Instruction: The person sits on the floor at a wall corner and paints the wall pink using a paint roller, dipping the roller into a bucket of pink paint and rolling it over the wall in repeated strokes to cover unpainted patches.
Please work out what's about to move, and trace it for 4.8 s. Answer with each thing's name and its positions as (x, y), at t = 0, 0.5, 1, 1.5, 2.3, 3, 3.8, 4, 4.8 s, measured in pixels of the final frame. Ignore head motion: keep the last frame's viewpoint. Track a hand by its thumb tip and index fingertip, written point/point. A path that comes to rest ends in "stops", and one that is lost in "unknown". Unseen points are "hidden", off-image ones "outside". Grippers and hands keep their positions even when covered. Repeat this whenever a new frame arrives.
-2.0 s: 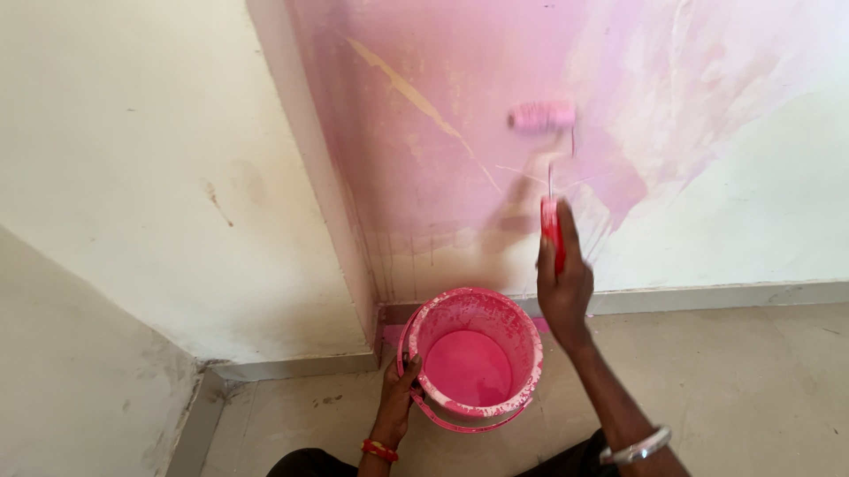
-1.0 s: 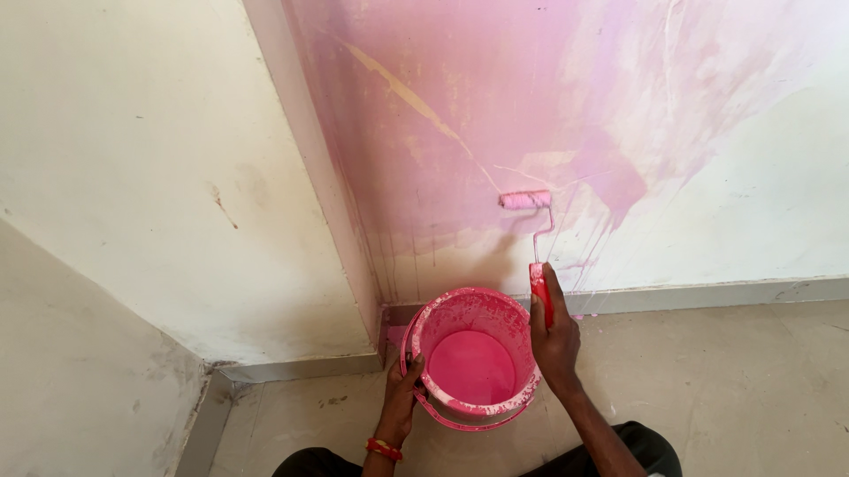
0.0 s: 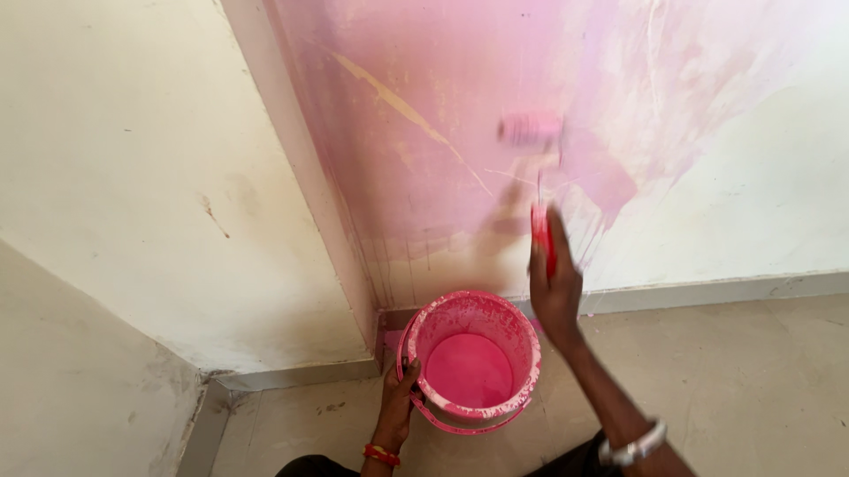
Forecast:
small paint roller with red handle: (540, 208) (540, 233) (560, 115) (535, 244) (547, 148) outside outside (572, 6) (577, 5)
left hand: (418, 357)/(421, 358) (419, 357)/(423, 359) (419, 358)/(422, 359) (420, 357)/(424, 360) (421, 356)/(425, 359) (421, 355)/(425, 355) (423, 347)/(425, 346) (426, 333)/(426, 338) (419, 325)/(426, 330)
right hand: (538, 244)/(556, 208) (539, 266)/(556, 232) (556, 167)/(580, 122) (532, 273)/(549, 238) (541, 187)/(567, 147) (577, 39)/outside outside (562, 58)/(596, 1) (565, 52)/outside

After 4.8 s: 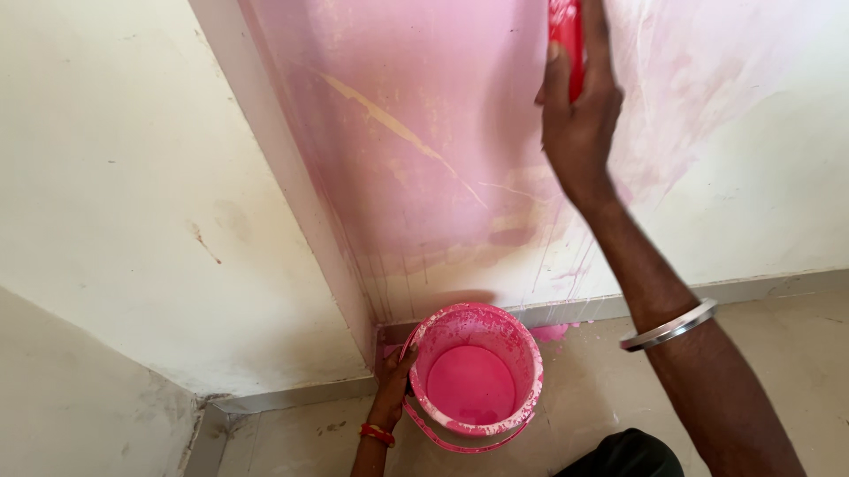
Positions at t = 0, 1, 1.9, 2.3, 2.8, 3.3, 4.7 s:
small paint roller with red handle: (565, 19) (523, 212) (531, 309) (499, 380) (497, 378) (483, 383) (469, 385)
left hand: (419, 340)/(426, 344) (419, 341)/(425, 345) (413, 351)/(427, 353) (412, 355)/(422, 350) (414, 359)/(424, 365) stops
right hand: (555, 66)/(587, 6) (522, 254)/(541, 215) (538, 344)/(544, 309) (520, 389)/(510, 375) (511, 381)/(507, 375) (498, 389)/(499, 391) (472, 385)/(472, 378)

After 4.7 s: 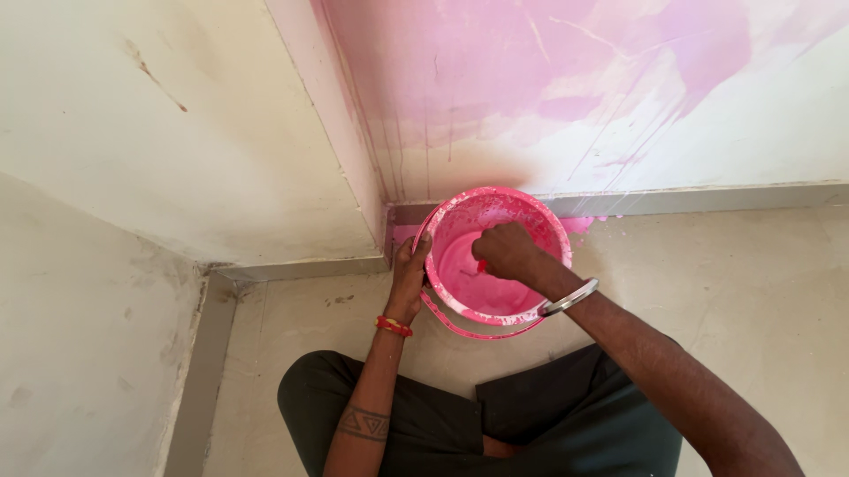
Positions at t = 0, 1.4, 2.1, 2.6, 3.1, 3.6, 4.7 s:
small paint roller with red handle: (482, 266) (529, 248) (547, 271) (548, 269) (545, 266) (565, 218) outside
right hand: (485, 266)/(485, 260) (553, 276)/(551, 246) (568, 302)/(573, 269) (568, 300)/(573, 267) (568, 294)/(575, 268) (588, 254)/(584, 230) outside

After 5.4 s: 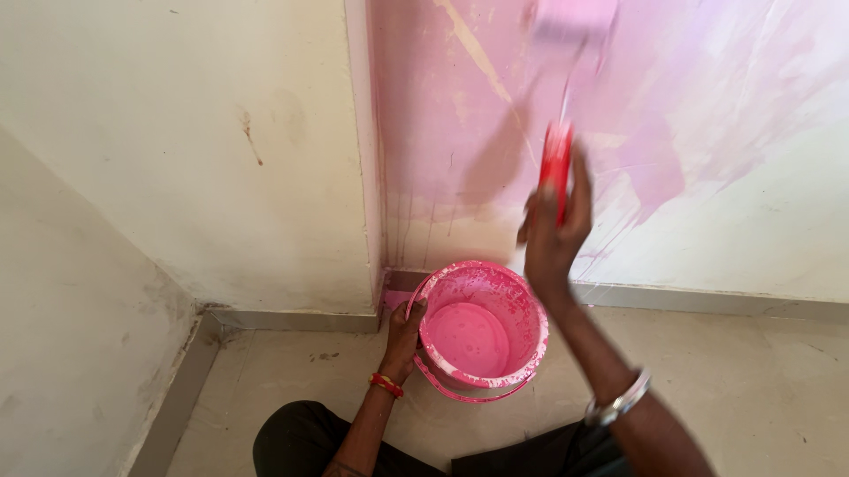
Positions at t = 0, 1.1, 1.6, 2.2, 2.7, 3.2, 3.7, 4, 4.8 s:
small paint roller with red handle: (560, 129) (517, 182) (601, 11) (504, 208) (613, 11) (529, 213) (637, 22) (641, 26) (673, 40)
right hand: (550, 180)/(576, 141) (510, 226)/(533, 190) (584, 3)/outside (499, 250)/(520, 214) outside (525, 252)/(542, 218) (622, 64)/(651, 23) (622, 95)/(650, 56) (654, 103)/(689, 58)

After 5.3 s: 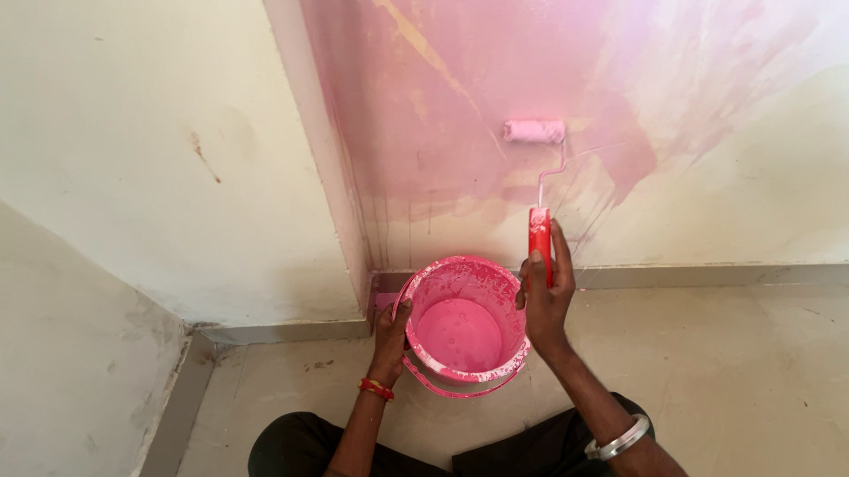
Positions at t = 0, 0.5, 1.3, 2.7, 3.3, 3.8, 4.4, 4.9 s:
small paint roller with red handle: (540, 211) (621, 17) (546, 173) (540, 219) (529, 237) (533, 232) (531, 230) (524, 231)
right hand: (536, 252)/(554, 218) (607, 68)/(640, 25) (540, 223)/(562, 187) (535, 264)/(550, 234) (524, 275)/(541, 246) (529, 271)/(546, 241) (528, 268)/(545, 236) (521, 268)/(537, 236)

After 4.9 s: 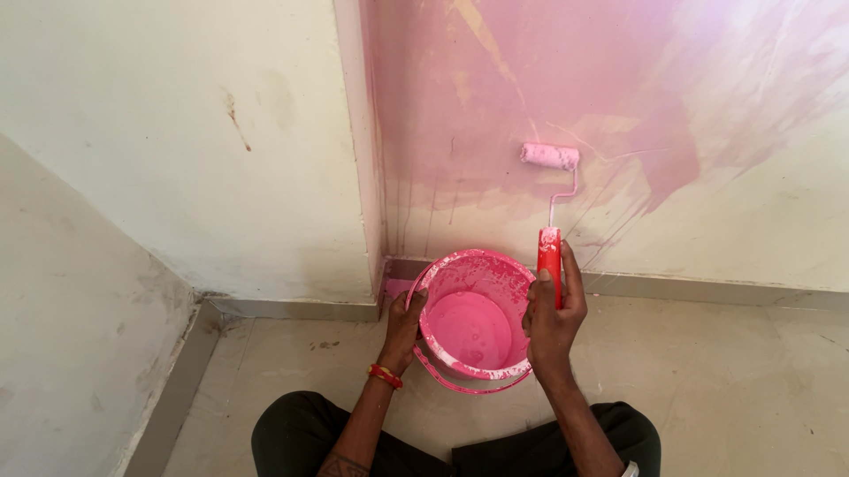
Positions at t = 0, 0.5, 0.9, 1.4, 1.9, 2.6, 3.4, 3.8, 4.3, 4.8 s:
small paint roller with red handle: (550, 231) (549, 216) (553, 187) (550, 186) (556, 179) (547, 152) (538, 140) (521, 209) (539, 233) (588, 178)
right hand: (544, 268)/(563, 237) (541, 256)/(561, 225) (541, 241)/(564, 206) (540, 242)/(562, 207) (553, 233)/(575, 199) (553, 210)/(572, 171) (528, 200)/(557, 162) (513, 253)/(532, 220) (532, 271)/(553, 241) (574, 236)/(598, 203)

